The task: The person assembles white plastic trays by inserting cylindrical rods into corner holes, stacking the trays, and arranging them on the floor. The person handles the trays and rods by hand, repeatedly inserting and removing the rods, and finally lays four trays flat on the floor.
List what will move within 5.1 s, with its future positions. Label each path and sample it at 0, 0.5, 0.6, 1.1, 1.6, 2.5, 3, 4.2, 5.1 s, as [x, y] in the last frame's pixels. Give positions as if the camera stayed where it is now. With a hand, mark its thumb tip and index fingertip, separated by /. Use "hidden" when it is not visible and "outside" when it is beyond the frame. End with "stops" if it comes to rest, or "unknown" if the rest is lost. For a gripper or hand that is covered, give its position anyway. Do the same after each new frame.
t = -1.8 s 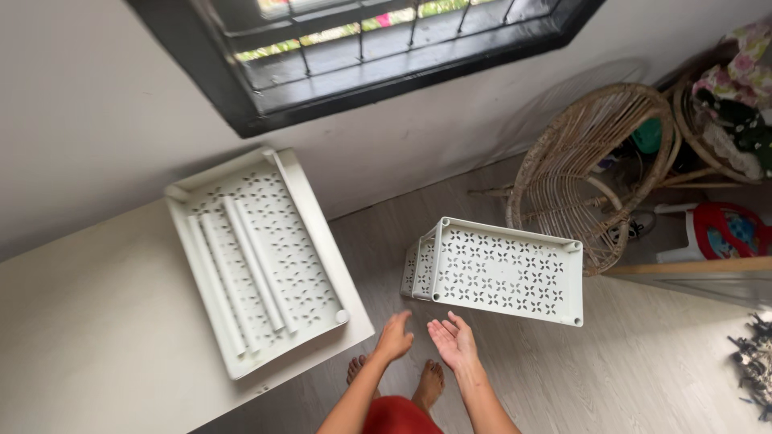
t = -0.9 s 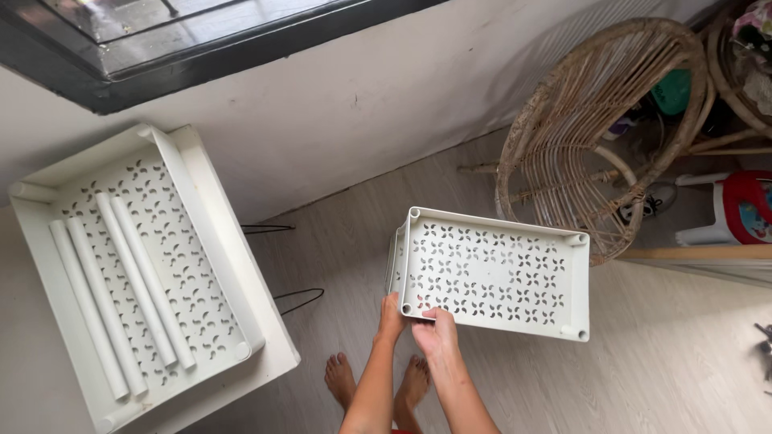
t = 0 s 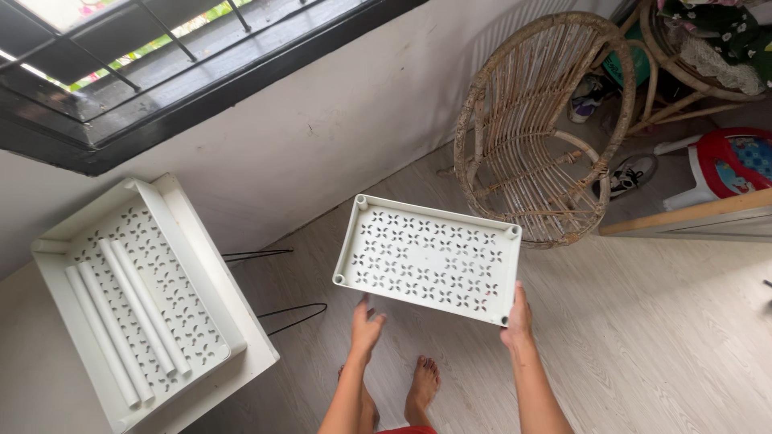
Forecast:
white perforated plastic tray: [428, 259] [385, 249] [391, 243] [415, 251] [395, 233] [405, 247] [396, 227] [387, 231] [386, 234]
white tiered plastic tray rack: hidden hidden hidden hidden hidden hidden [410, 277] [392, 288] [357, 278]
left hand: [384, 315]/[365, 293] [447, 325]/[444, 307] [445, 324]/[441, 308] [431, 316]/[422, 295] [395, 281]/[381, 265] [423, 304]/[424, 267] [383, 284]/[387, 244] [370, 275]/[378, 240] [409, 305]/[406, 292]
right hand: [515, 282]/[499, 279] [450, 305]/[448, 286] [455, 306]/[452, 285] [478, 302]/[475, 283] [453, 282]/[451, 265] [478, 252]/[492, 232] [470, 238]/[480, 218] [461, 237]/[468, 213] [455, 283]/[442, 272]

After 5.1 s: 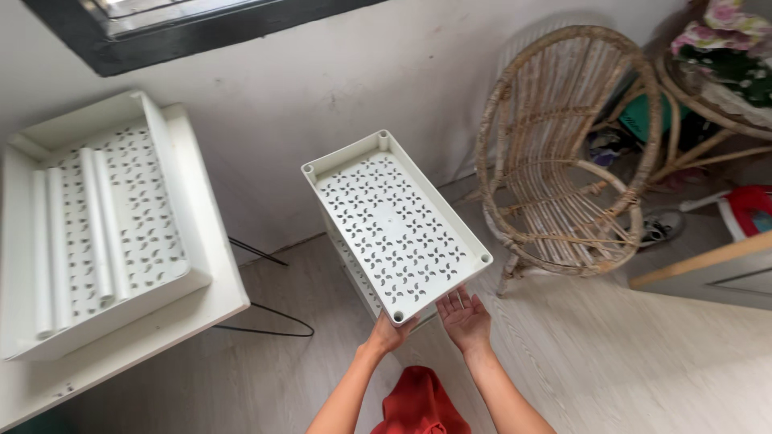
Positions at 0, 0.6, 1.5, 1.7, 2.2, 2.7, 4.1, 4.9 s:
white perforated plastic tray: [396, 224] [402, 231] [437, 236] [445, 227] [417, 205] [402, 246] [474, 237] [492, 237]
white tiered plastic tray rack: [357, 275] [362, 284] [391, 284] [393, 270] [413, 308] [388, 333] [441, 307] [458, 301]
left hand: [416, 317]/[414, 301] [419, 324]/[420, 301] [440, 319]/[449, 303] [437, 325]/[441, 305] [382, 306]/[376, 307] [342, 325]/[321, 276] [394, 292]/[395, 285] [401, 279]/[399, 277]
right hand: [473, 292]/[458, 281] [420, 270]/[409, 259] [442, 263]/[427, 258] [451, 272]/[434, 270] [475, 212]/[459, 218] [412, 289]/[407, 283] [432, 248]/[423, 235] [432, 253]/[424, 241]

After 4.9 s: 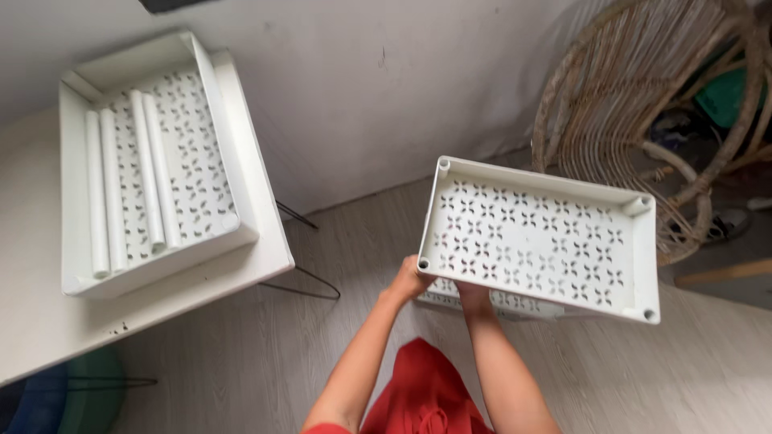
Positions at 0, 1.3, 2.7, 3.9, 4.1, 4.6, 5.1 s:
white perforated plastic tray: [539, 240] [490, 217] [452, 198] [455, 197] stops
white tiered plastic tray rack: [495, 301] [457, 279] [405, 253] stops
left hand: [438, 272]/[436, 270] [419, 249]/[402, 206] [452, 308]/[454, 293] [454, 301]/[453, 289] [452, 296]/[451, 288] [447, 293]/[450, 282] [447, 292]/[446, 279]
right hand: [472, 250]/[464, 237] [517, 330]/[522, 320] [458, 253]/[447, 242] [435, 306]/[457, 291] [422, 297]/[456, 294] [436, 284]/[461, 293] [451, 260]/[451, 242]

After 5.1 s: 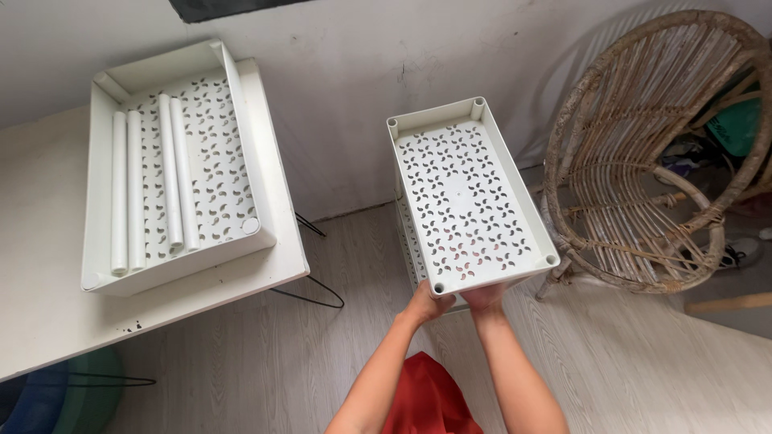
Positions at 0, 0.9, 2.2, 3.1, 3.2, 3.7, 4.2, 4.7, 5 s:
white perforated plastic tray: [467, 197] [477, 192] [469, 230] [457, 234] [446, 220] [420, 215] [415, 213] [404, 209] [397, 219]
white tiered plastic tray rack: [414, 247] [423, 243] [451, 298] [447, 301] [444, 293] [414, 283] [410, 280] [410, 277] [387, 287]
left hand: [451, 292]/[451, 279] [456, 292]/[458, 283] [508, 289]/[507, 282] [465, 300]/[478, 296] [428, 282]/[455, 277] [447, 260]/[445, 241] [419, 255]/[436, 240] [474, 304]/[472, 299] [484, 286]/[463, 272]
right hand: [458, 259]/[458, 242] [517, 262]/[496, 244] [535, 319]/[507, 299] [525, 287]/[525, 280] [512, 280]/[507, 276] [475, 279]/[477, 264] [478, 272]/[479, 257] [472, 274]/[469, 261] [466, 287]/[462, 281]

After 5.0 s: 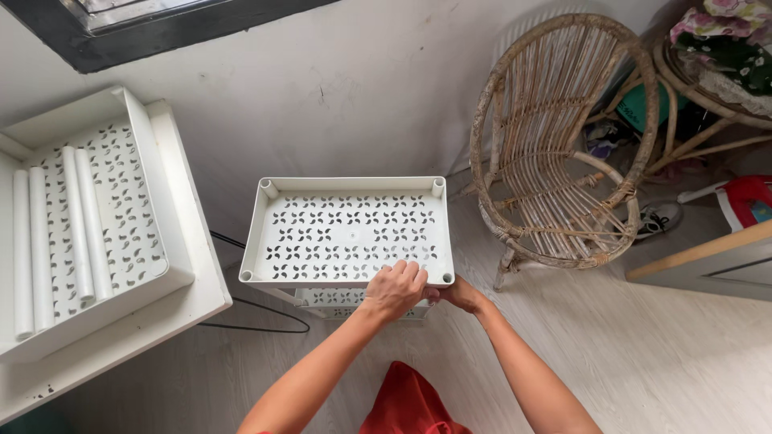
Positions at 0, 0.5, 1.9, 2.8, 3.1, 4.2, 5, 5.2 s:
white perforated plastic tray: [350, 233] [372, 233] [382, 227] [413, 221] [437, 235] [8, 267] outside outside
white tiered plastic tray rack: [350, 301] [356, 304] [435, 322] [373, 293] [420, 327] [385, 342] stops
white cylindrical rod: hidden hidden hidden hidden [337, 287] [320, 297] stops
left hand: [437, 288]/[415, 278] [471, 282]/[448, 280] [432, 311]/[427, 310] [436, 282]/[452, 266] [329, 268]/[334, 247] outside outside [157, 372]/[141, 368]
right hand: [428, 290]/[425, 284] [449, 269]/[449, 272] [446, 284]/[441, 287] [501, 228]/[469, 200] [513, 195]/[480, 178] [220, 281]/[207, 268] [75, 397]/[59, 345] [331, 326]/[323, 309]

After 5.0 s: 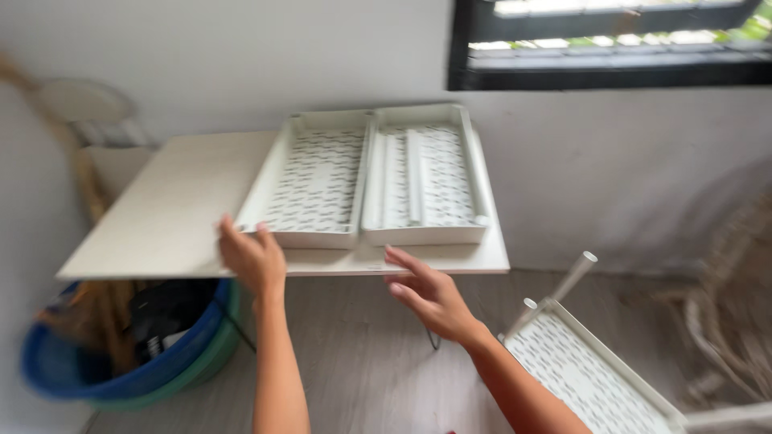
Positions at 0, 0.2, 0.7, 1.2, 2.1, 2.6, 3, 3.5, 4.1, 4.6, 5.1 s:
white tiered plastic tray rack: [585, 376] [585, 376] [578, 391] [573, 370] [571, 384] [558, 389] [558, 394] [552, 390] [564, 400] [572, 389] [603, 414]
white cylindrical rod: outside outside outside outside [590, 398] stops
white cylindrical rod: [730, 417] [730, 417] [730, 417] [730, 417] [740, 418] [750, 428] [733, 424] [758, 415] outside [627, 326] [627, 326]
white cylindrical rod: [519, 322] [519, 322] [519, 322] [519, 322] [519, 322] [519, 322] [519, 322] [519, 322] [519, 322] [519, 322] [531, 338]
left hand: [262, 225]/[226, 216] [423, 305]/[426, 294] outside [588, 433]/[617, 426] outside outside/[614, 415] outside/[612, 421] outside/[617, 420] outside/[618, 433] [484, 357]/[467, 331] [531, 390]/[514, 364]
right hand: [398, 288]/[394, 251] [561, 345]/[558, 327] outside outside [676, 428]/outside [692, 418]/[681, 430] outside [669, 428]/outside [684, 387]/[685, 396] [548, 377]/[553, 359] [506, 337]/[510, 359]

